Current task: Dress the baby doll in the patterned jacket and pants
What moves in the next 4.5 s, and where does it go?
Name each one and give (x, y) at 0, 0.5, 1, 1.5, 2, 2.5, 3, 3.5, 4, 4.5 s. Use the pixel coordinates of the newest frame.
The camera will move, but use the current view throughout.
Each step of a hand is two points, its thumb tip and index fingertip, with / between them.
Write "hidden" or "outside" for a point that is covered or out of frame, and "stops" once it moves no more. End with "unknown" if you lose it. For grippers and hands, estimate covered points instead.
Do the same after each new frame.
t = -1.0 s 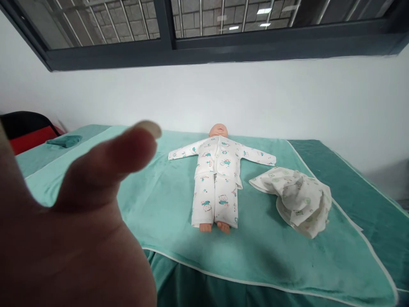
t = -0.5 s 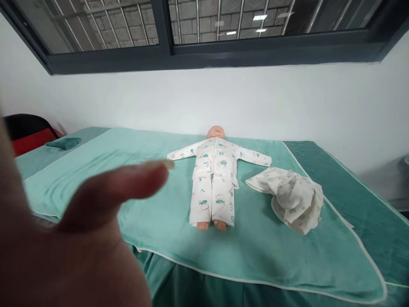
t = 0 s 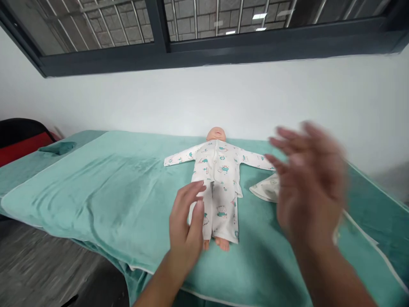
white patterned baby jacket: (217, 165) (218, 174) stops
left hand: (198, 203)/(205, 187) (216, 141)/(223, 140) (214, 142)/(220, 141) (214, 142)/(219, 140) (214, 142)/(217, 142) (214, 141)/(214, 142) (214, 143)/(220, 142) (213, 145)/(219, 145) (212, 150)/(217, 150) (213, 151)/(217, 149)
right hand: (287, 162)/(299, 132) (224, 143)/(219, 139) (223, 144)/(217, 139) (222, 144)/(217, 139) (221, 144)/(214, 141) (221, 145)/(218, 136) (221, 146)/(217, 139) (224, 146)/(218, 139) (226, 151)/(220, 153) (224, 153)/(217, 152)

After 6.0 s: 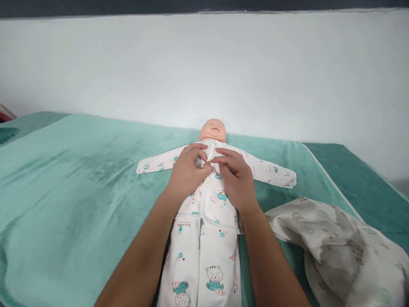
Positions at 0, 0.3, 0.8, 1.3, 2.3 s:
left hand: (205, 164)/(206, 163) (207, 157)/(211, 159) (208, 157)/(213, 158) (211, 159)/(217, 162) (217, 173)/(213, 183)
right hand: (224, 164)/(211, 162) (225, 163)/(212, 162) (224, 163)/(210, 162) (221, 163)/(210, 156) (231, 156)/(230, 156)

